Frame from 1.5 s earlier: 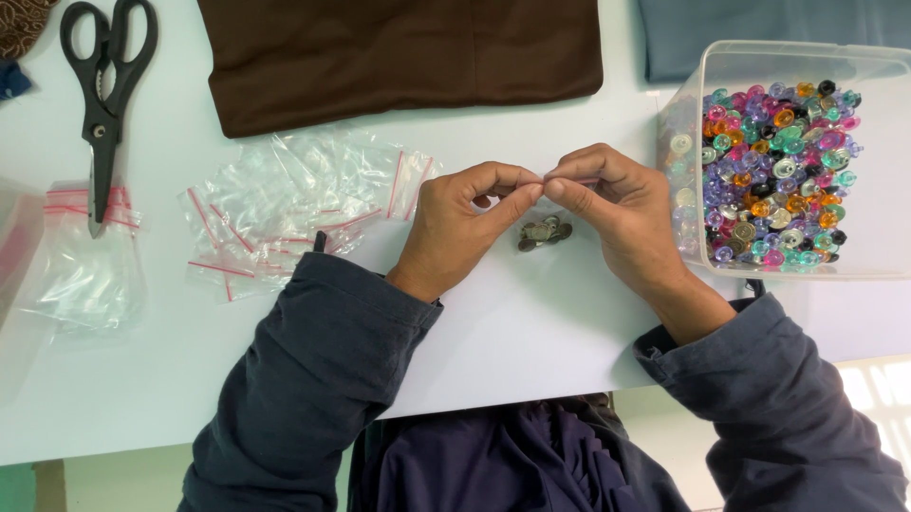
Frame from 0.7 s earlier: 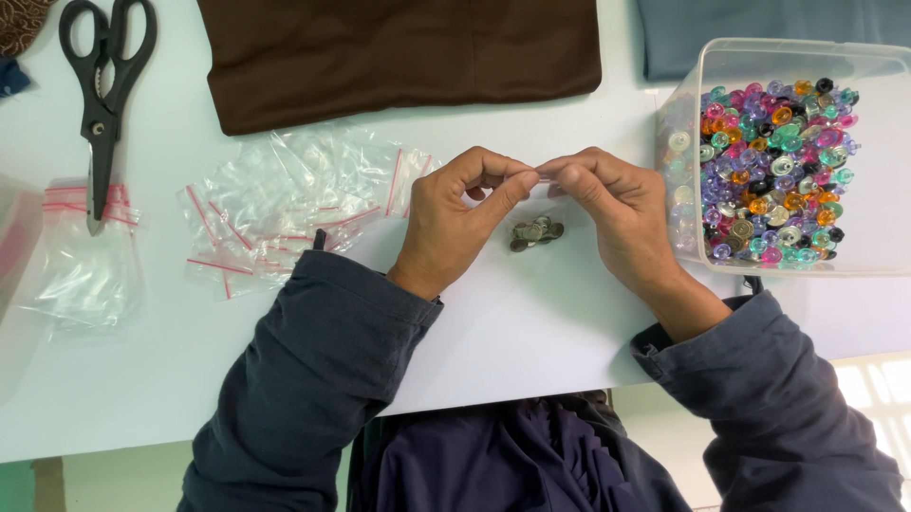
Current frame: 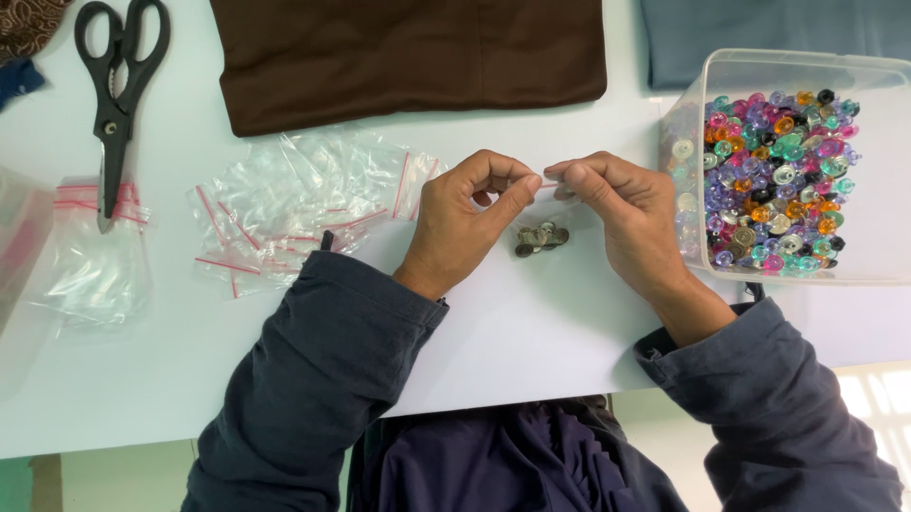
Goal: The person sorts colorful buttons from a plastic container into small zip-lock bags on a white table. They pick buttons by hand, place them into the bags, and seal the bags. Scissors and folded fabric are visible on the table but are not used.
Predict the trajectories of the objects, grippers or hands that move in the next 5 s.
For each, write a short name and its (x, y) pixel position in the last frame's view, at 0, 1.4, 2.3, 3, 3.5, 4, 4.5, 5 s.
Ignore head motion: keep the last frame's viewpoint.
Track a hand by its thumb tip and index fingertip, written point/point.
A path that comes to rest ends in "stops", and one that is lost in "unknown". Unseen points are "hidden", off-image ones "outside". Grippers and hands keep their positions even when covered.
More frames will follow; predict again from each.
zip-lock bag of metal buttons: (541, 223) (542, 226) (541, 218) (529, 187) (460, 175) outside outside outside
left hand: (534, 180)/(530, 184) (540, 181)/(539, 185) (544, 185)/(543, 183) (526, 165)/(527, 163) (445, 140)/(448, 139) outside outside outside
right hand: (570, 162)/(551, 174) (583, 162)/(558, 179) (558, 175)/(555, 179) (530, 212)/(537, 193) (471, 198)/(471, 197) (0, 227)/(23, 229) outside outside

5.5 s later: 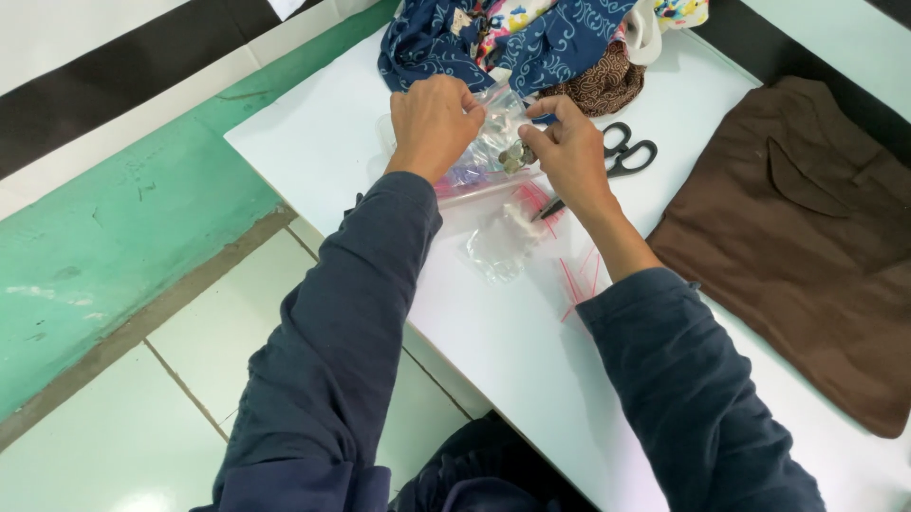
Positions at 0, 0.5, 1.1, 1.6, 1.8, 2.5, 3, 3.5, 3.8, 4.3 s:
zip-lock bag of metal buttons: (498, 128) (500, 136) (473, 136) (473, 136) hidden hidden hidden hidden hidden hidden
left hand: (478, 109)/(469, 120) (470, 115)/(471, 114) (621, 131)/(620, 107) outside outside outside outside outside outside outside
right hand: (524, 128)/(528, 120) (511, 150)/(514, 161) (687, 172)/(680, 174) outside outside outside outside outside outside outside

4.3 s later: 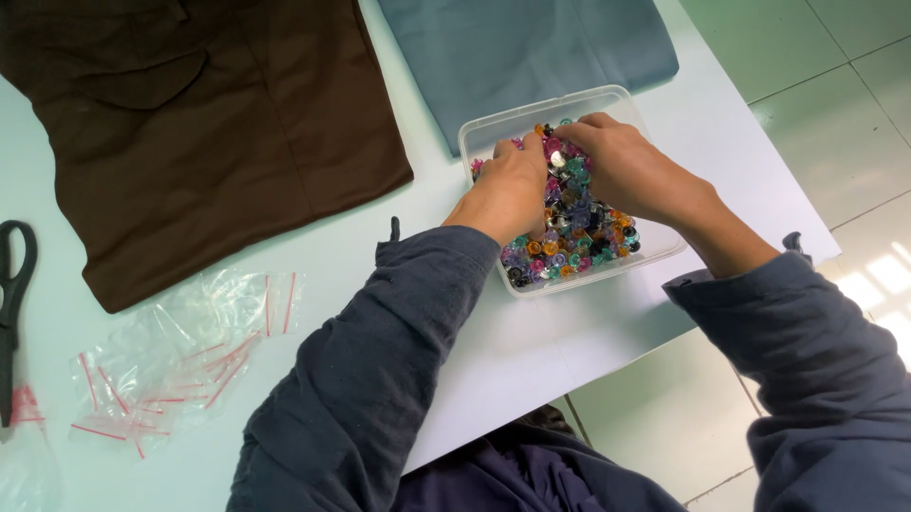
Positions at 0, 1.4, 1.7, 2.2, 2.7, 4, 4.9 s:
left hand: (539, 229)/(523, 155) (581, 207)/(594, 149) (537, 206)/(552, 200) (547, 208)/(543, 171) (565, 248)/(571, 200) (576, 161)/(598, 148) (541, 217)/(545, 214)
right hand: (610, 167)/(561, 137) (613, 155)/(575, 125) (657, 181)/(598, 144) (607, 181)/(555, 145) (618, 247)/(567, 180) (616, 167)/(593, 147) (574, 219)/(567, 208)

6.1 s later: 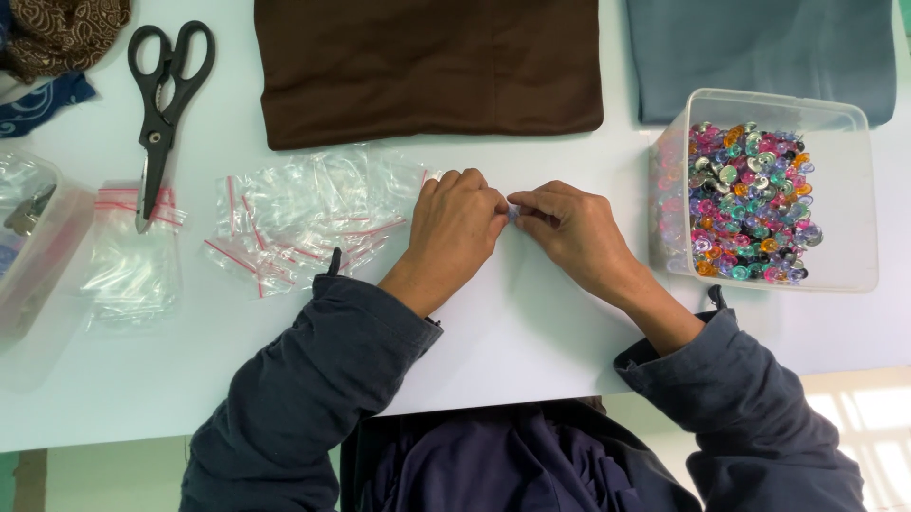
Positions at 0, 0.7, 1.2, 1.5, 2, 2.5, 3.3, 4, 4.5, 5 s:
translucent purple button: hidden hidden hidden (765, 194) (662, 178) (522, 208) stops
translucent purple button: hidden hidden hidden hidden hidden hidden hidden hidden (783, 169) (651, 173)
left hand: (500, 217)/(500, 209) (728, 187)/(736, 201) (717, 206)/(721, 201) (739, 199)/(733, 190) (643, 182)/(639, 179) (501, 221)/(502, 202) (554, 196)/(554, 173) (714, 193)/(721, 194) (766, 176)/(757, 172) (640, 170)/(637, 175)
right hand: (523, 222)/(514, 201) (790, 216)/(786, 203) (761, 216)/(759, 203) (787, 198)/(777, 183) (669, 186)/(668, 163) (537, 210)/(528, 198) (600, 220)/(583, 199) (747, 203)/(739, 189) (793, 172)/(789, 150) (655, 186)/(658, 158)

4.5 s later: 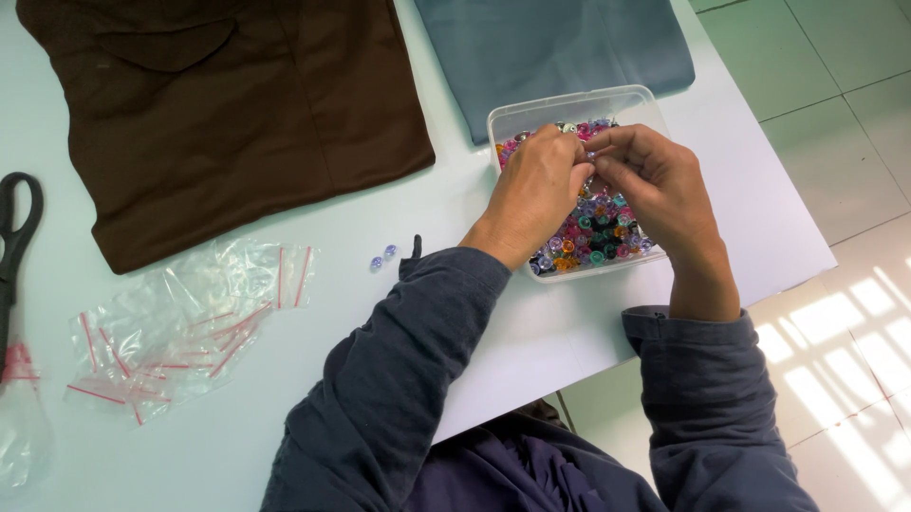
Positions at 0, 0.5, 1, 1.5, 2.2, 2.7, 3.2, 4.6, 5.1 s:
translucent purple button: (591, 158) (455, 203) (388, 261) stops
translucent purple button: hidden hidden hidden hidden hidden hidden hidden (534, 194) (380, 257)
left hand: (584, 166)/(576, 165) (435, 206)/(440, 210) (366, 272)/(363, 255) (371, 272)/(366, 256) (403, 256)/(404, 226) (574, 202)/(578, 199) (572, 205)/(560, 209) (551, 207)/(525, 194) (384, 274)/(375, 241)
right hand: (596, 160)/(585, 142) (458, 215)/(446, 192) (395, 264)/(381, 253) (399, 269)/(378, 251) (442, 262)/(421, 251) (596, 217)/(591, 199) (593, 205)/(598, 198) (537, 191)/(546, 195) (382, 265)/(389, 251)

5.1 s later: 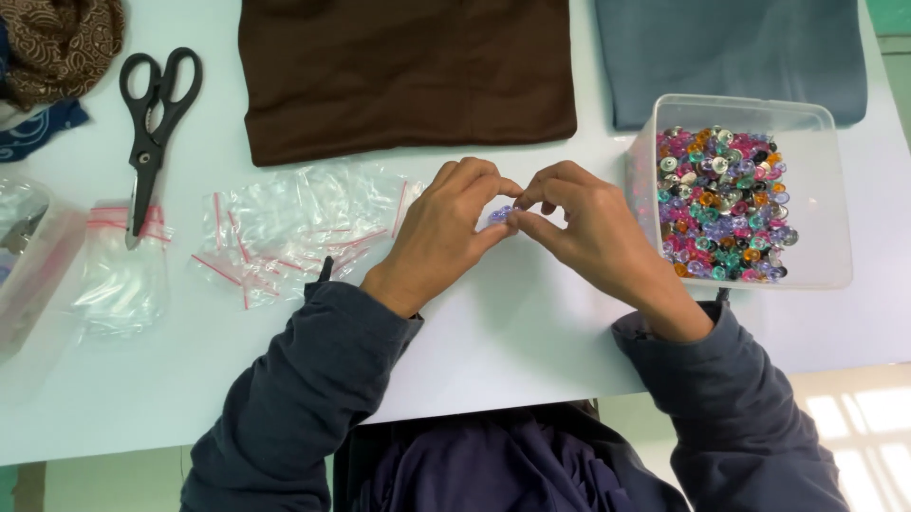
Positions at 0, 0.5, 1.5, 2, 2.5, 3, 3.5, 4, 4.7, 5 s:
translucent purple button: hidden hidden hidden hidden (739, 210) (758, 210) (648, 192) (520, 206) stops
left hand: (510, 228)/(515, 193) (501, 227)/(500, 202) (716, 206)/(729, 198) (692, 216)/(688, 215) (712, 218)/(717, 211) (739, 211)/(731, 207) (642, 184)/(648, 197) (503, 221)/(516, 196) (508, 230)/(506, 203) (509, 230)/(505, 206)
right hand: (516, 218)/(523, 207) (526, 228)/(526, 211) (761, 206)/(751, 197) (729, 223)/(729, 214) (746, 209)/(744, 200) (763, 209)/(756, 197) (651, 193)/(657, 183) (529, 210)/(521, 199) stops

